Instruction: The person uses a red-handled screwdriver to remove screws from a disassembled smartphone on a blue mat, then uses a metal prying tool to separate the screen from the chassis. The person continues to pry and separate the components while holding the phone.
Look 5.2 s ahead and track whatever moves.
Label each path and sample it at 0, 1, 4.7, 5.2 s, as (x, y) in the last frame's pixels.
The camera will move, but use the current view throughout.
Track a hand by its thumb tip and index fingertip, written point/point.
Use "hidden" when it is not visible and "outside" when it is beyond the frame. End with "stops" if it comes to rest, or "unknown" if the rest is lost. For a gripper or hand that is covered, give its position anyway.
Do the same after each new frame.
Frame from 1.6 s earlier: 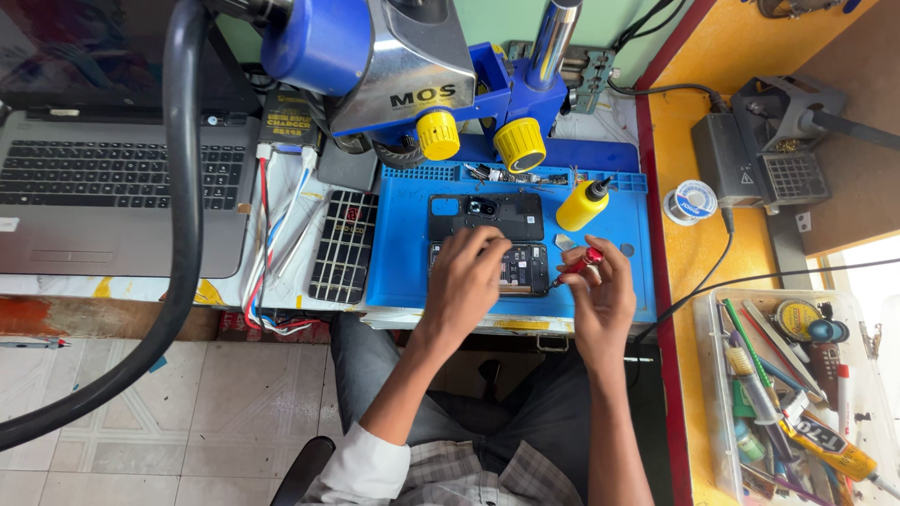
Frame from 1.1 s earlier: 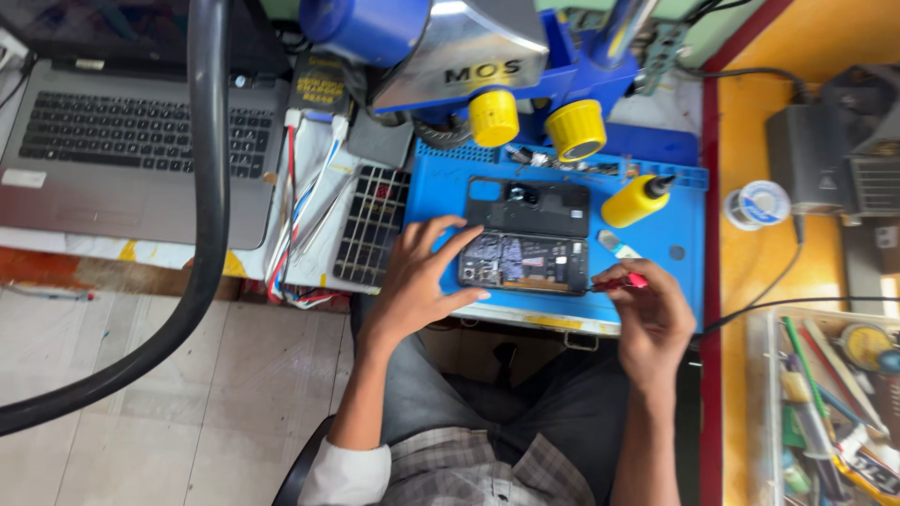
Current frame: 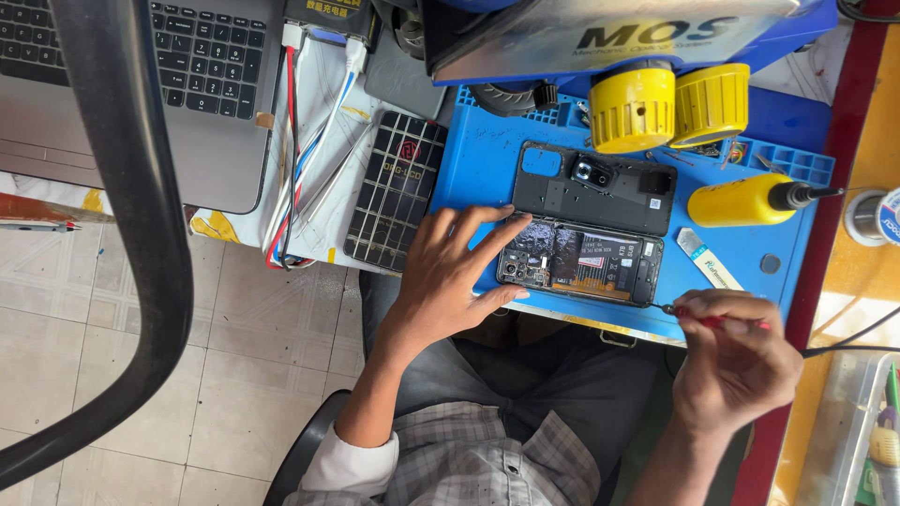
red-handled screwdriver: (714, 320) (728, 310) (891, 454) (871, 438)
opened smartphone chassis: (578, 261) (599, 254) (829, 362) (829, 362)
left hand: (526, 299)/(525, 218) (540, 293)/(542, 209) unknown
right hand: (690, 314)/(741, 321) (710, 304)/(762, 301) (836, 455)/outside (819, 439)/outside

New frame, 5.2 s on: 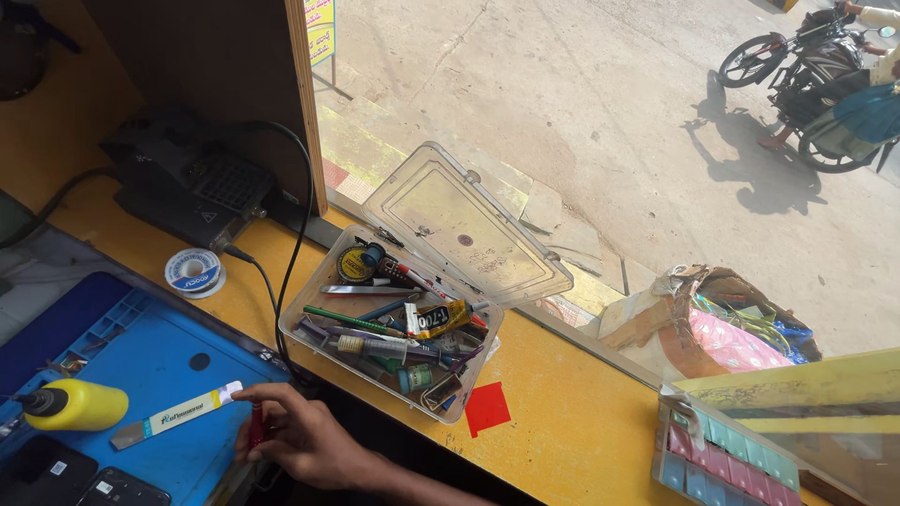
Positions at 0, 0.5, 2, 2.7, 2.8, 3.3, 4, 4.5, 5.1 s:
red-handled screwdriver: (256, 424) (214, 440) (21, 505) outside outside outside (61, 504) outside outside
opened smartphone chassis: (120, 493) outside outside outside outside outside outside outside outside
right hand: (255, 454)/(237, 396) (218, 455)/(197, 408) (26, 502)/(4, 499) (56, 494)/(51, 500) (55, 505)/outside (72, 498)/outside outside/(31, 499) outside outside

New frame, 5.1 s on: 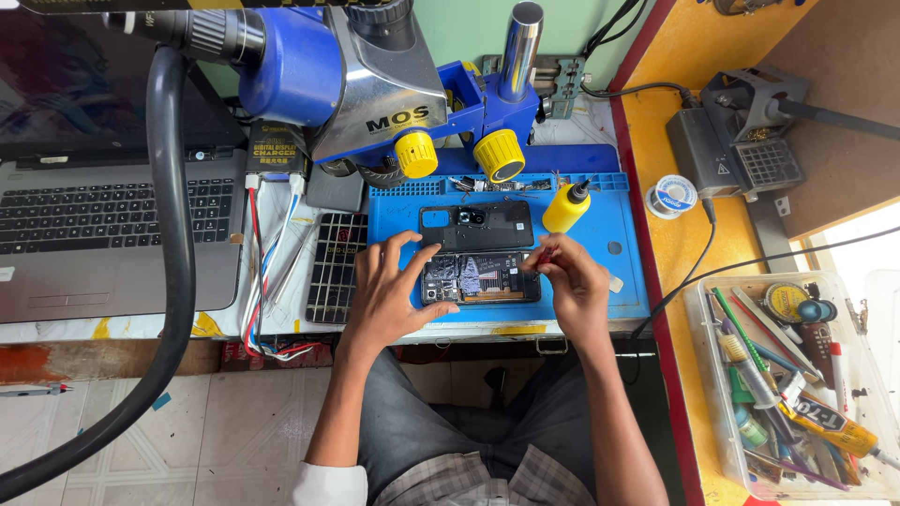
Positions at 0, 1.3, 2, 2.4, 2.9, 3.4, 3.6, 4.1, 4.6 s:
red-handled screwdriver: (544, 259) (553, 256) (574, 264) (604, 265) (618, 269) (588, 254) (576, 248) (564, 252) (553, 251)
left hand: (456, 313)/(434, 248) (532, 293)/(527, 281) (538, 293)/(538, 279) (540, 286)/(539, 274) (539, 290)/(533, 282) (524, 260)/(516, 258) (499, 231)/(490, 231) (487, 228)/(490, 212) (519, 279)/(512, 259)
right hand: (538, 260)/(541, 231) (547, 274)/(552, 237) (563, 273)/(593, 235) (584, 272)/(633, 233) (594, 278)/(646, 239) (572, 264)/(617, 225) (561, 258)/(596, 219) (550, 259)/(574, 224) (555, 255)/(554, 230)

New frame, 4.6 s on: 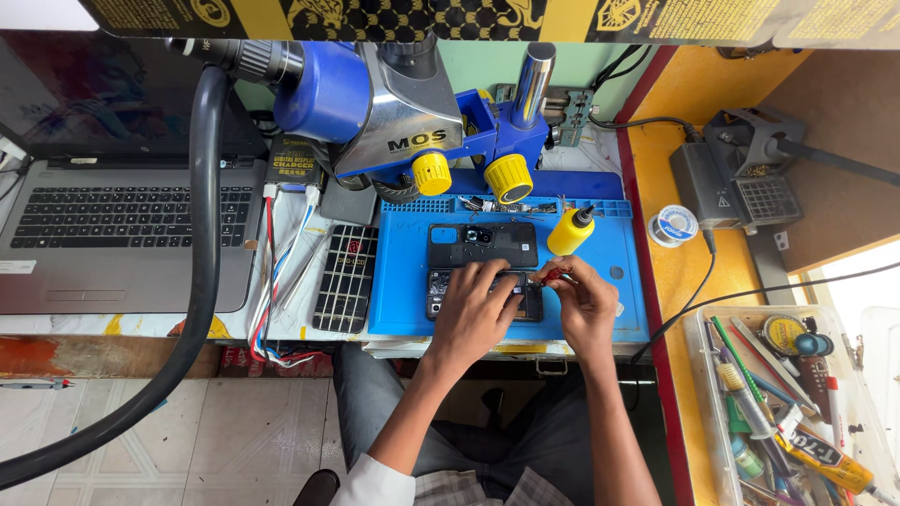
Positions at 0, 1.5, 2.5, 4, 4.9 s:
red-handled screwdriver: (551, 275) (553, 284) (556, 266) (562, 244) (606, 249)
opened smartphone chassis: (485, 295) (467, 294) (464, 296) (478, 279) (484, 283)
left hand: (518, 301)/(511, 281) (498, 294)/(508, 282) (500, 299)/(503, 282) (509, 271)/(511, 258) (532, 266)/(531, 262)
right hand: (554, 280)/(553, 256) (550, 299)/(549, 262) (543, 277)/(547, 246) (554, 253)/(579, 223) (589, 254)/(642, 229)

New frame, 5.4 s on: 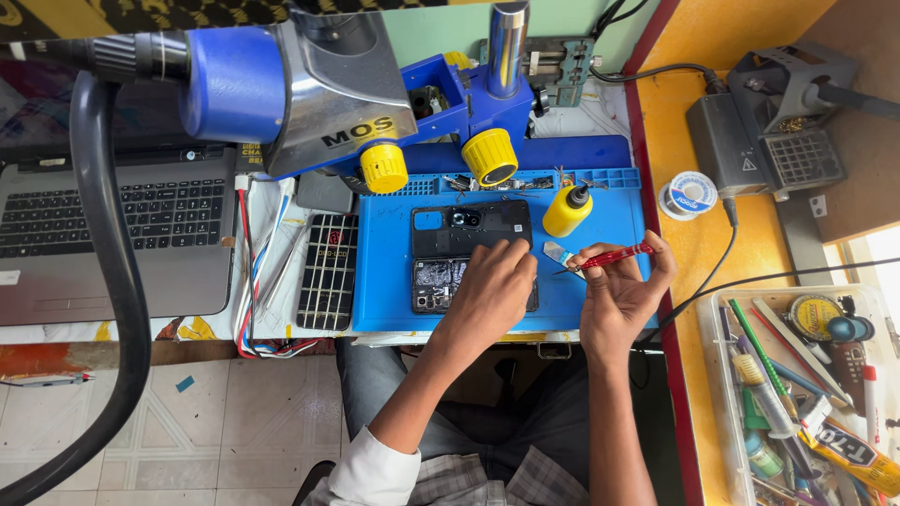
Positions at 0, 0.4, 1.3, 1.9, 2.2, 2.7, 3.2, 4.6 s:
red-handled screwdriver: (607, 257) (614, 263) (546, 250) (518, 256) (519, 248) (507, 257) (518, 255) (525, 253)
left hand: (527, 278)/(524, 278) (524, 279)/(524, 279) (466, 228)/(459, 226) (463, 223)/(451, 221) (444, 246)/(440, 238) (402, 238)/(390, 245) (415, 233)/(401, 241) (414, 227)/(405, 238)
right hand: (589, 263)/(647, 234) (593, 268)/(651, 239) (537, 258)/(565, 222) (525, 257)/(516, 240) (510, 254)/(516, 227) (510, 260)/(505, 234) (501, 263)/(521, 233) (508, 262)/(532, 229)

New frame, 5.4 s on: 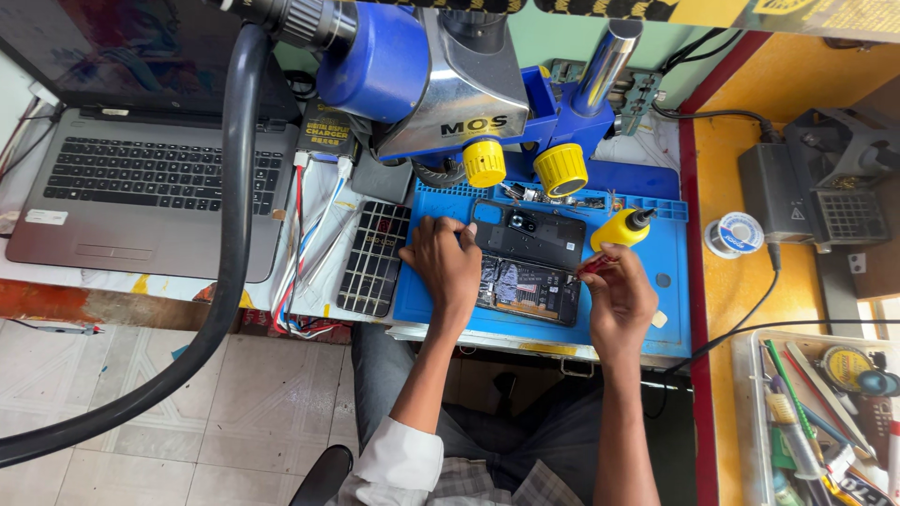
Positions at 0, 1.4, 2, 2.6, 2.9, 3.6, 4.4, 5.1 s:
red-handled screwdriver: (592, 266) (592, 265) (597, 262) (587, 275) (583, 281) (640, 284) (617, 288) (600, 311)
opened smartphone chassis: (519, 288) (520, 294) (519, 297) (516, 304) (515, 310) (522, 313) (529, 318) (518, 330)
left hand: (471, 228)/(464, 236) (481, 232)/(462, 254) (480, 233)/(460, 257) (468, 238)/(459, 264) (467, 237)/(453, 268) (575, 306)/(570, 303) (576, 311)/(576, 289) (580, 361)/(573, 307)
right hand: (586, 272)/(603, 241) (584, 275)/(598, 240) (584, 277)/(602, 245) (584, 283)/(600, 249) (584, 286)/(591, 255) (616, 292)/(672, 260) (592, 295)/(619, 264) (599, 313)/(595, 282)

